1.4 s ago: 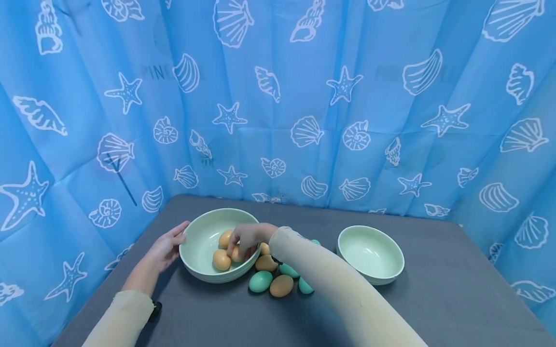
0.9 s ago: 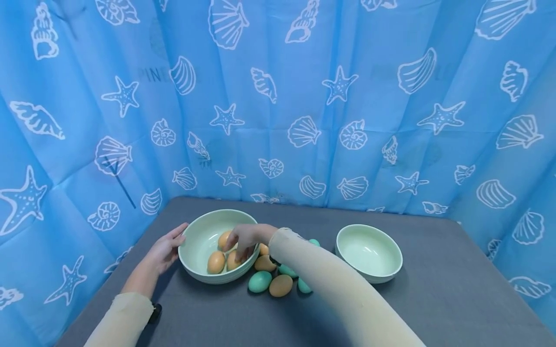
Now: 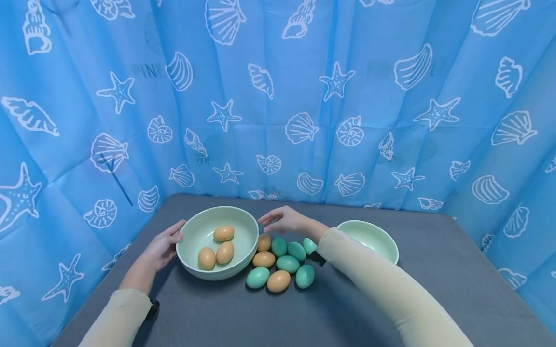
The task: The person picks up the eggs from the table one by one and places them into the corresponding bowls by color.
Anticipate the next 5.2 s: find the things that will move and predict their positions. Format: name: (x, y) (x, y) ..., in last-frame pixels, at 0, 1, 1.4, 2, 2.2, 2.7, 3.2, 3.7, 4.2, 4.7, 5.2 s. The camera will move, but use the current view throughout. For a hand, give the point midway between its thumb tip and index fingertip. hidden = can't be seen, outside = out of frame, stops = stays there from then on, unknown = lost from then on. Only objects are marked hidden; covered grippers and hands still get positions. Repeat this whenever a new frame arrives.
brown egg: (278, 281) (278, 281) (278, 282) (279, 282) (277, 279) (276, 270) (277, 254) (275, 246) (258, 240) (244, 239) (234, 240)
right hand: (266, 226) (285, 279) (285, 284) (283, 284) (282, 282) (282, 273) (282, 257) (277, 244) (262, 238) (249, 236) (239, 238)

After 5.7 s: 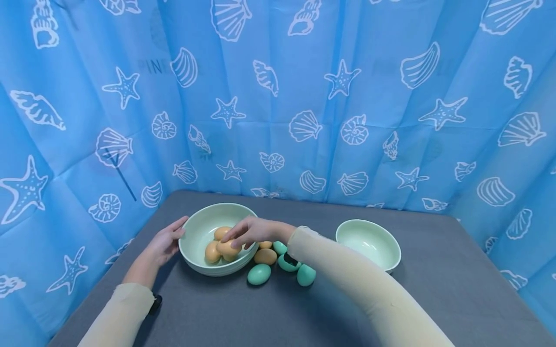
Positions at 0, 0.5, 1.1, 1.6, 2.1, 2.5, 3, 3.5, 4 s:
brown egg: (228, 247) (223, 258) stops
right hand: (232, 245) (226, 257) (227, 261) (229, 257) (245, 236) (263, 225) (271, 232) (270, 238) (268, 239)

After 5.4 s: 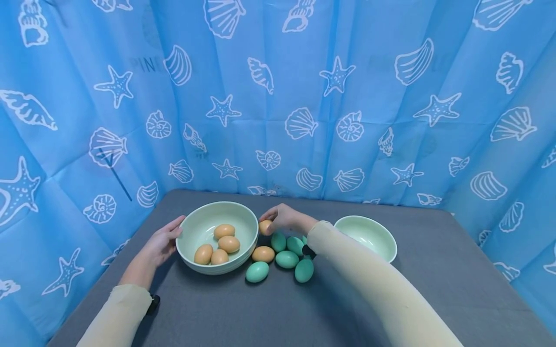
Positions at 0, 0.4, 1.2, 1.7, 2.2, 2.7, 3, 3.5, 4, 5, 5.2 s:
brown egg: (266, 227) (267, 226) (261, 220) (243, 229) (235, 244) (231, 249) (229, 253) (223, 256) stops
right hand: (268, 228) (270, 227) (263, 220) (246, 230) (240, 246) (236, 251) (233, 255) (242, 237) (269, 249) (270, 260) (271, 260)

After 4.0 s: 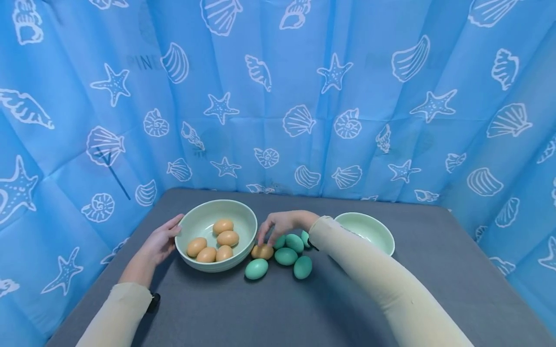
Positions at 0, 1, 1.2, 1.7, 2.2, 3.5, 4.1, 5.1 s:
brown egg: (262, 252) (262, 251) (263, 251) (265, 244) (267, 237) (241, 227) (233, 241) (228, 251)
right hand: (268, 247) (269, 257) (270, 257) (272, 248) (273, 239) (248, 228) (240, 241) (237, 251)

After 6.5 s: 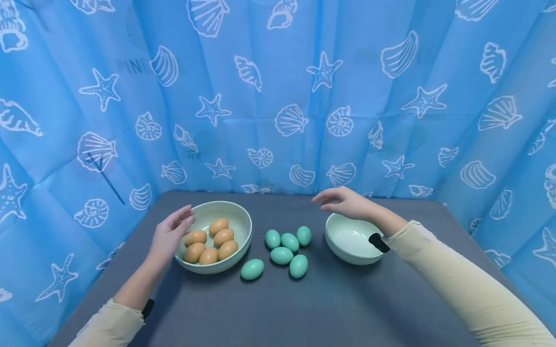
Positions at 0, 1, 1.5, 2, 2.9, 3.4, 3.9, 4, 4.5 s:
green egg: (252, 269) (252, 269) (252, 269) (252, 269) (256, 270) (259, 268) (264, 262) (265, 261) (277, 254)
left hand: (196, 212) (242, 233) (258, 249) (261, 265) (265, 272) (269, 270) (273, 262) (275, 261) (286, 254)
right hand: (322, 205) (380, 210) (385, 215) stops

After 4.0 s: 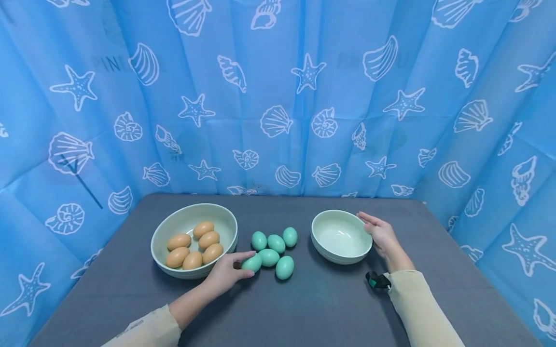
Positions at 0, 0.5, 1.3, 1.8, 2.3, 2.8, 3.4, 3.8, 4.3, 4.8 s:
green egg: (251, 263) (263, 256) (276, 247) (288, 243) (302, 241) (311, 240) (324, 235) (336, 232) (344, 228) (352, 239)
left hand: (261, 263) (272, 256) (285, 245) (295, 240) (311, 239) (319, 237) (332, 233) (344, 229) (351, 226) (362, 241)

